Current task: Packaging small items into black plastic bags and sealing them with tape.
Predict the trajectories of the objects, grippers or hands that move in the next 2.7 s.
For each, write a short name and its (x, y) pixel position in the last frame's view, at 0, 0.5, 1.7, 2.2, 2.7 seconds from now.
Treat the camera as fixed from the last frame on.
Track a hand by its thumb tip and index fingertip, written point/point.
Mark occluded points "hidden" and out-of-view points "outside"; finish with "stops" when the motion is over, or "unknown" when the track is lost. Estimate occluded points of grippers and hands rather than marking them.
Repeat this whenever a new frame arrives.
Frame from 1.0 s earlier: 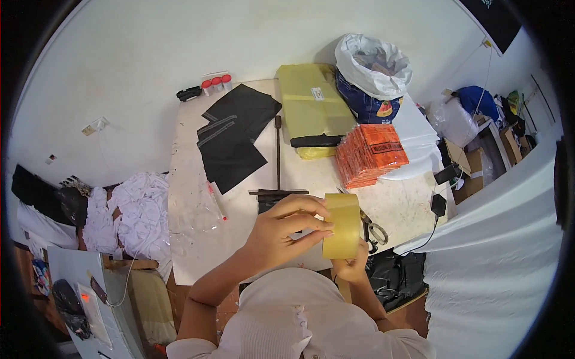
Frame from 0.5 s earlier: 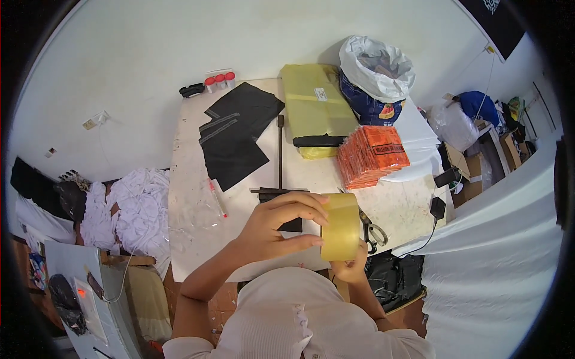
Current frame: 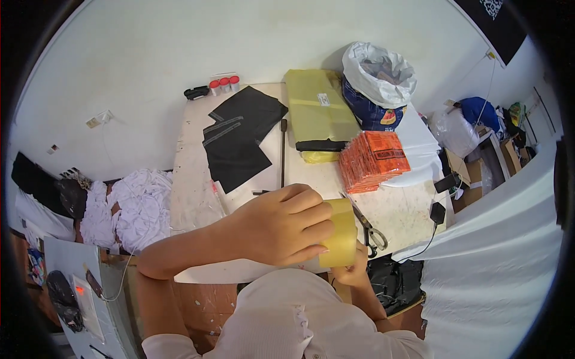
roll of yellowish clear packing tape: (338, 233) (328, 239) (325, 241) (319, 243) (313, 242)
left hand: (320, 249)/(319, 230) (302, 242)/(303, 241) (308, 263)/(314, 231) (306, 255)/(310, 246) (310, 239)/(306, 232)
right hand: (331, 252)/(326, 242) (328, 262)/(321, 251) (319, 266)/(319, 260) (318, 266)/(315, 258) (310, 266)/(301, 254)

